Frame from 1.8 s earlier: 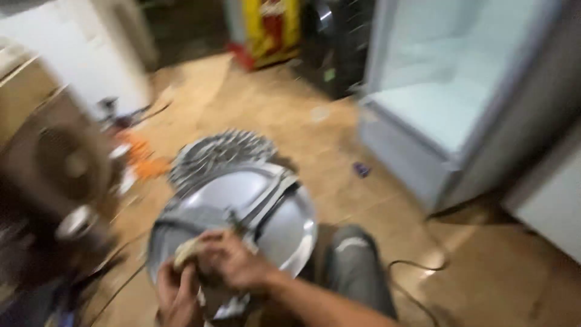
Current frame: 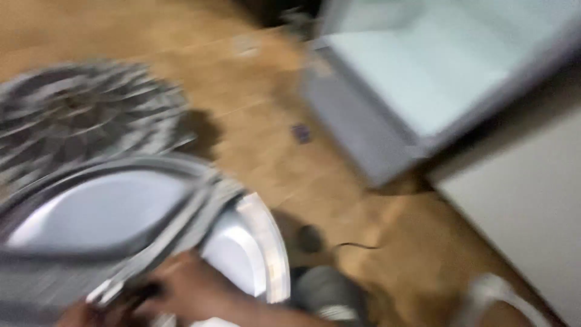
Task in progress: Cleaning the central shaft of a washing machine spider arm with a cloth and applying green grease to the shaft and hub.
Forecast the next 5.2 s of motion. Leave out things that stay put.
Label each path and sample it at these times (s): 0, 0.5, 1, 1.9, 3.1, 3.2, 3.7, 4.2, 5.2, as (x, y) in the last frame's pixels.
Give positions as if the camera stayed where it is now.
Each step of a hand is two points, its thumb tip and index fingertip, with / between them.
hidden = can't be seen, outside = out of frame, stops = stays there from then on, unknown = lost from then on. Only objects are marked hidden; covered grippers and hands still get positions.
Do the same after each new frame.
left hand: (152, 310)/(145, 303) (119, 325)/(107, 315) (99, 316)/(94, 314) (112, 312)/(107, 308) outside outside outside/(78, 309) outside/(92, 313) outside
right hand: (151, 310)/(134, 288) outside/(120, 281) outside/(129, 288) outside/(121, 298) outside/(135, 323) outside (159, 278)/(159, 272) (128, 295)/(141, 287) (120, 310)/(125, 301)

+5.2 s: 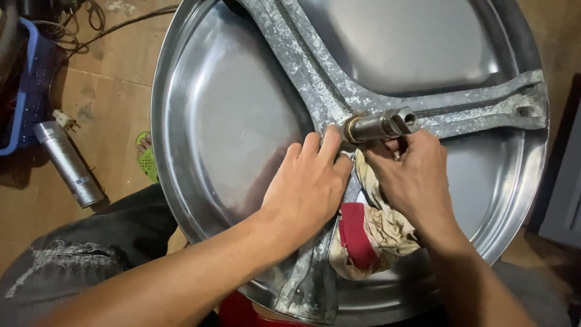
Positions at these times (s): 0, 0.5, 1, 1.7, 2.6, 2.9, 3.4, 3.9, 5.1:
stained cream cloth with red cuff: (374, 227) (380, 225) (398, 215) (388, 224) (382, 224) (376, 226) (376, 225) (408, 215) (336, 208)
left hand: (334, 175)/(332, 164) (338, 193)/(338, 163) (333, 171)/(352, 99) (346, 173)/(351, 114) (347, 185)/(347, 117) (347, 186)/(347, 116) (335, 171)/(348, 107) (326, 164)/(344, 108) (339, 128)/(334, 128)
right hand: (364, 150)/(371, 146) (379, 137)/(391, 141) (440, 121)/(438, 150) (376, 156)/(387, 129) (383, 173)/(379, 164) (377, 181)/(373, 167) (354, 190)/(340, 156) (339, 183)/(348, 132) (348, 222)/(363, 197)

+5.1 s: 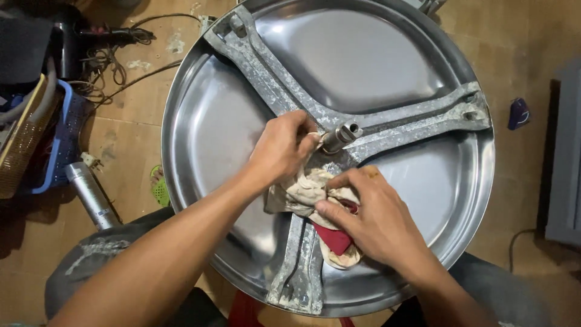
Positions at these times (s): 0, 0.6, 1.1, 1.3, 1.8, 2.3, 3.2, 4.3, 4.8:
stained cream cloth with red cuff: (313, 202) (304, 194) (303, 195) (303, 197) (301, 201) (306, 202) (303, 196) (303, 194) (289, 203)
left hand: (310, 138)/(307, 138) (312, 137)/(305, 136) (311, 140)/(303, 139) (309, 143)/(303, 142) (306, 149)/(301, 150) (307, 149)/(304, 140) (311, 145)/(304, 151) (311, 148)/(302, 154) (283, 151)/(273, 152)
right hand: (321, 209)/(334, 190) (302, 216)/(321, 174) (300, 219)/(320, 175) (299, 218)/(320, 177) (300, 221)/(315, 174) (302, 222)/(314, 171) (299, 228)/(314, 177) (298, 230)/(315, 178) (287, 239)/(299, 181)

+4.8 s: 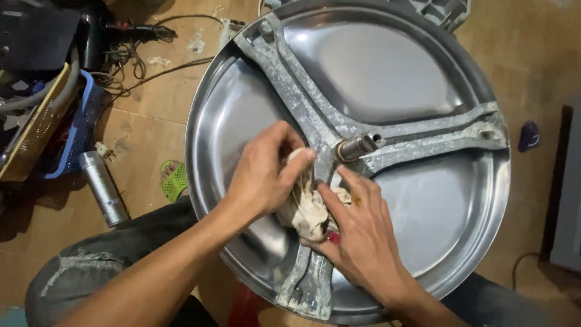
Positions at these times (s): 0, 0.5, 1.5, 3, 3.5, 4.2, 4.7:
stained cream cloth with red cuff: (308, 207) (340, 192) (315, 198) (317, 200) (417, 215) (391, 214) (383, 216)
left hand: (307, 155)/(297, 155) (336, 212)/(336, 200) (315, 195)/(310, 176) (294, 164)/(288, 139) (386, 261)/(388, 243) (380, 226)/(378, 216) (342, 179)/(340, 148)
right hand: (302, 243)/(319, 186) (309, 210)/(325, 171) (307, 225)/(328, 165) (342, 220)/(347, 215) (491, 150)/(490, 151) (374, 159)/(374, 151) (373, 165)/(374, 155)

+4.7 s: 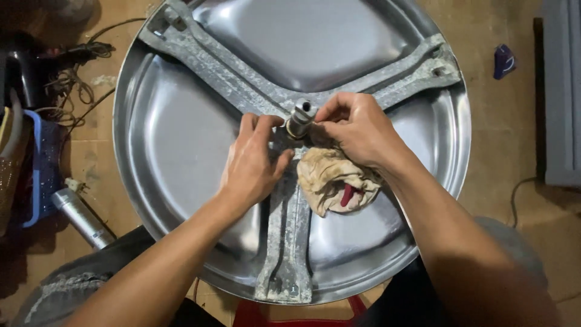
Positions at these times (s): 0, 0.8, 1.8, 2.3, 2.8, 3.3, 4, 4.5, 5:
stained cream cloth with red cuff: (338, 180) (332, 174) (317, 152) (317, 178) (352, 169) (349, 162) (342, 175) (366, 169) (327, 180)
left hand: (289, 154)/(279, 122) (290, 140)/(277, 129) (276, 136)/(257, 117) (277, 138)/(265, 118) (271, 142)/(272, 129) (277, 149)/(277, 114) (282, 148)/(283, 121) stops
right hand: (315, 131)/(315, 121) (300, 126)/(308, 119) (278, 94)/(277, 88) (324, 191)/(318, 158) (286, 134)/(307, 138) (338, 94)/(348, 84) (341, 116)/(342, 109) (300, 145)/(314, 150) (303, 126)/(324, 119)

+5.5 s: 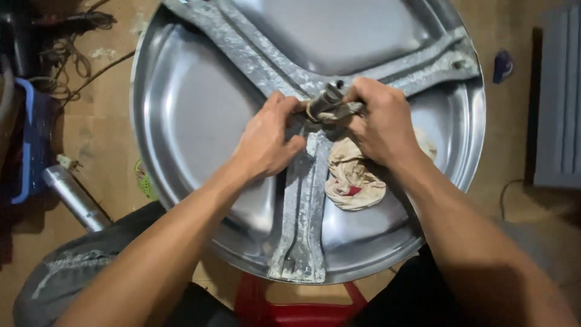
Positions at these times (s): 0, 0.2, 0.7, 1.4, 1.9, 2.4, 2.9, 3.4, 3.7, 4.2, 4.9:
stained cream cloth with red cuff: (359, 171) (364, 175) (386, 164) (378, 166) (379, 182) (382, 165) (393, 169) (414, 174) (419, 176) (438, 178) (435, 176)
left hand: (297, 140)/(303, 112) (300, 140)/(308, 112) (332, 130)/(316, 79) (339, 127)/(329, 110) (338, 120)/(334, 89) (333, 129)/(324, 90) (375, 129)/(362, 75) (369, 86)/(356, 74) outside (357, 87)/(344, 108) (373, 129)/(352, 102)
right hand: (334, 118)/(346, 106) (335, 121)/(346, 111) (403, 86)/(422, 81) (378, 89)/(380, 95) (358, 116)/(347, 78) (309, 210)/(322, 219) (331, 227)/(329, 211) (346, 236)/(349, 222) (355, 231)/(369, 220) (369, 234)/(371, 218) (369, 243)/(370, 223)

